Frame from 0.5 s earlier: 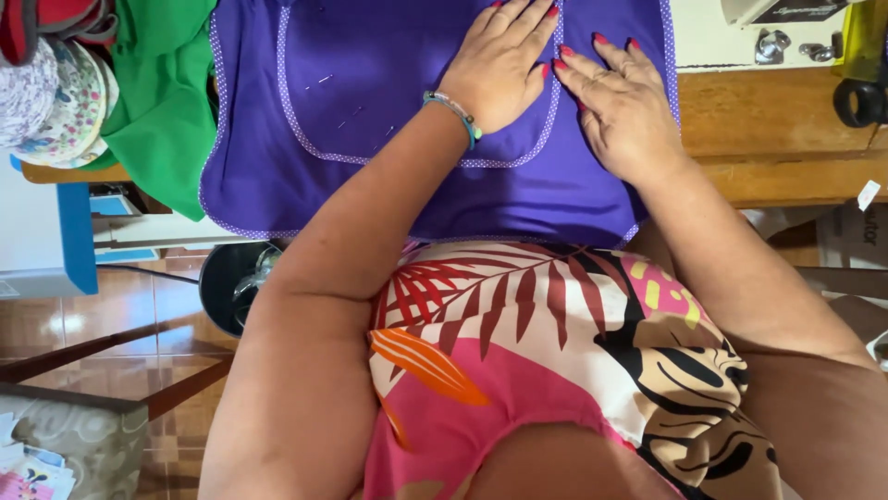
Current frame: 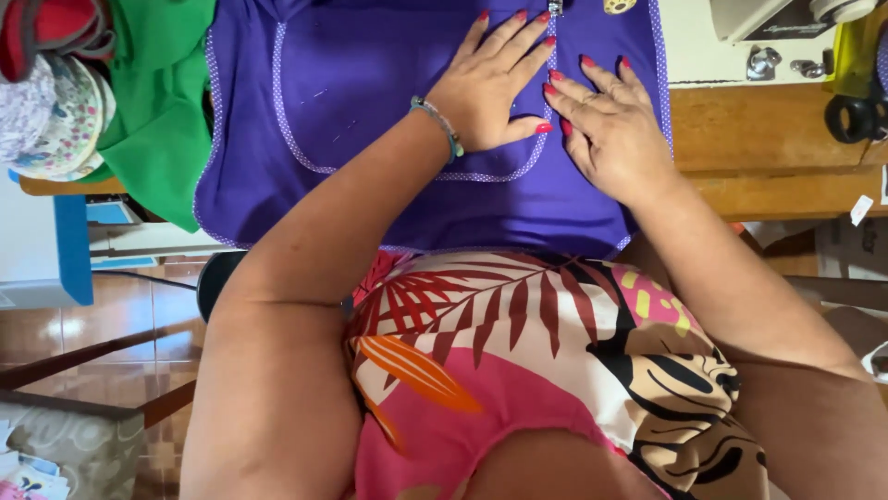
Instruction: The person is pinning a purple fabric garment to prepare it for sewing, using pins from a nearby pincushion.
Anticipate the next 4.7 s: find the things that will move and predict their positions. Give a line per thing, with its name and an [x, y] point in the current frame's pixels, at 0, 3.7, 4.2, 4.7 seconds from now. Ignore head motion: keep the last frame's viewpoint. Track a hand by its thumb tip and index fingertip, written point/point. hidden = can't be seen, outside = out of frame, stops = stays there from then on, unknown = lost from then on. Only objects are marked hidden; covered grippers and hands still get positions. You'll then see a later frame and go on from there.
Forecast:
left hand: [545, 128]/[550, 46] [542, 140]/[549, 35] [544, 135]/[545, 25] [544, 132]/[544, 19]

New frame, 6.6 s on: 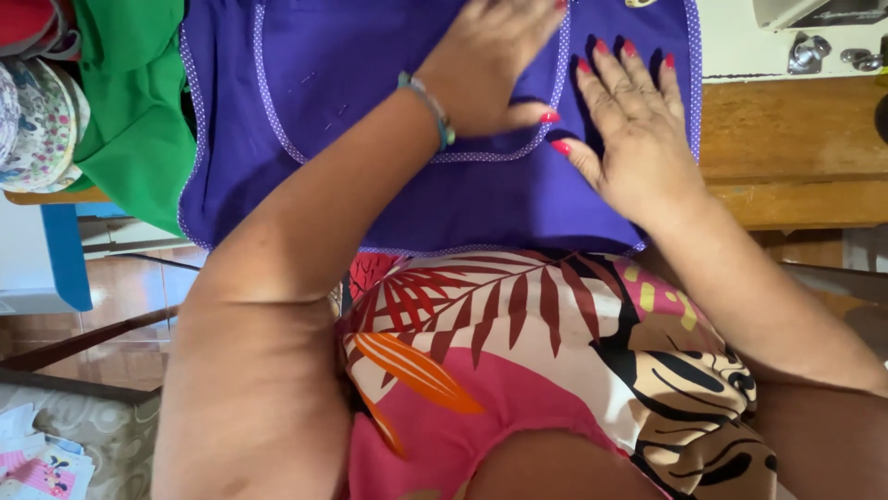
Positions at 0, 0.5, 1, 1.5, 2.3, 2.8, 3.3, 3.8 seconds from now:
purple apron with polka-dot trim: [405, 56] [404, 53] [401, 52] [400, 52] [406, 41] [404, 37] [396, 34] [393, 25]
left hand: [550, 115]/[563, 5] [537, 152]/[566, 49] [540, 153]/[565, 50] [539, 147]/[561, 41] [538, 123]/[565, 24] [540, 115]/[564, 12] [517, 124]/[550, 56] [518, 111]/[551, 41]
right hand: [557, 145]/[582, 67] outside/[680, 27] unknown

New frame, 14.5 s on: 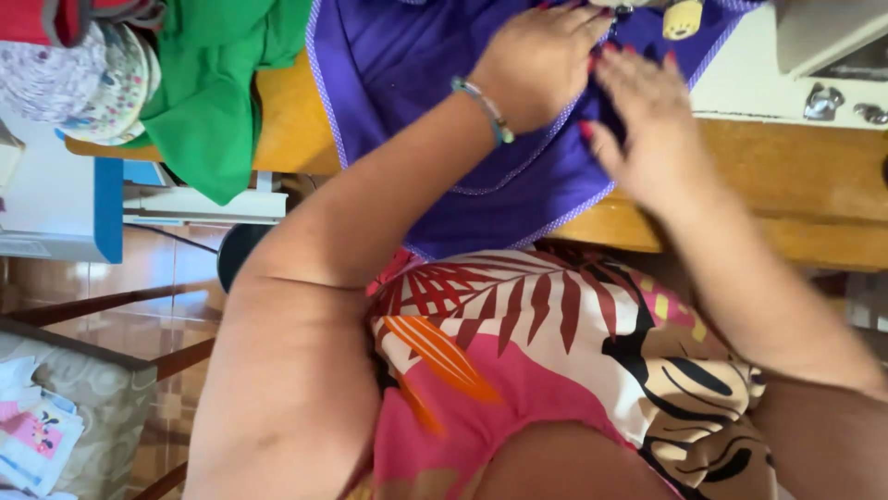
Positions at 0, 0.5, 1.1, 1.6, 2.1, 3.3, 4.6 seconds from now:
purple apron with polka-dot trim: [458, 49] [488, 61] [476, 54] [463, 70] [474, 80] [482, 97] [443, 46]
right hand: [586, 131]/[589, 74] [539, 200]/[525, 161] [543, 206]/[536, 190] [552, 200]/[541, 191] [551, 205]/[543, 196] [535, 258]/[531, 240] [542, 179]/[566, 106]

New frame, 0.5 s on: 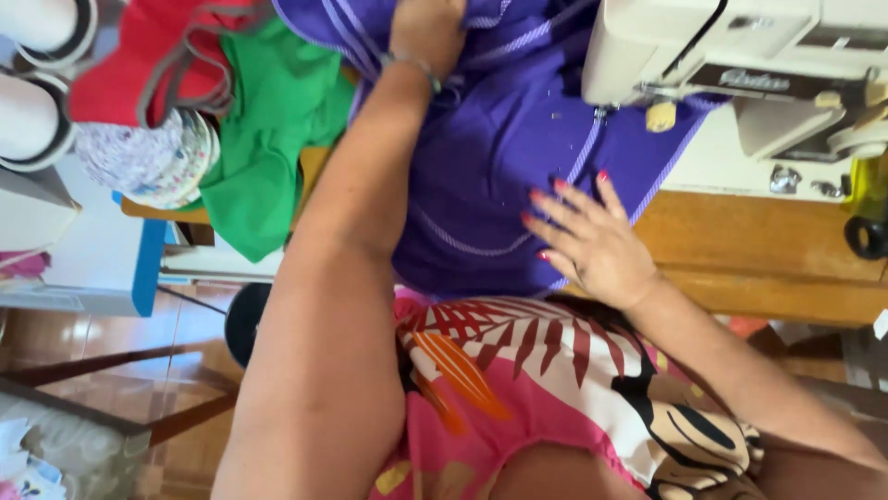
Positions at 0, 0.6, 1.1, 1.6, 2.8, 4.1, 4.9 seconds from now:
purple apron with polka-dot trim: [493, 139] [483, 133] [471, 146] [479, 153] [488, 167] [454, 126] [461, 154]
right hand: [539, 253]/[526, 220] [543, 258]/[536, 245] [551, 253]/[541, 246] [550, 257]/[543, 249] [537, 306]/[533, 290] [540, 235]/[558, 175] [539, 232]/[568, 171]

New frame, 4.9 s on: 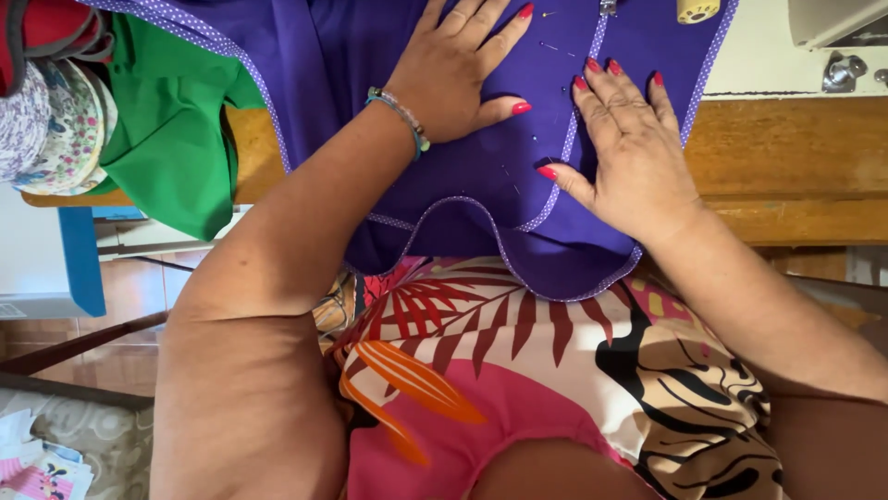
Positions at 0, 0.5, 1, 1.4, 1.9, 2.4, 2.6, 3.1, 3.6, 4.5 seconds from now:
purple apron with polka-dot trim: [437, 76] [446, 82] [450, 82] [450, 79] [453, 74] [457, 69] [456, 65] [458, 58] [454, 58] [454, 43]
left hand: [530, 109]/[528, 14] [537, 106]/[529, 13] [543, 98]/[526, 10] [546, 91]/[524, 5] [546, 82]/[525, 0] [548, 76]/outside [547, 71]/outside [547, 68]/outside [526, 128]/[510, 43] [525, 110]/[511, 23]
right hand: [544, 170]/[577, 86] [557, 169]/[586, 83] [566, 161]/[592, 74] [570, 156]/[591, 67] [573, 146]/[593, 58] [577, 138]/[596, 50] [574, 141]/[589, 76] [576, 134]/[589, 70] [579, 126]/[590, 60] [575, 145]/[590, 81]

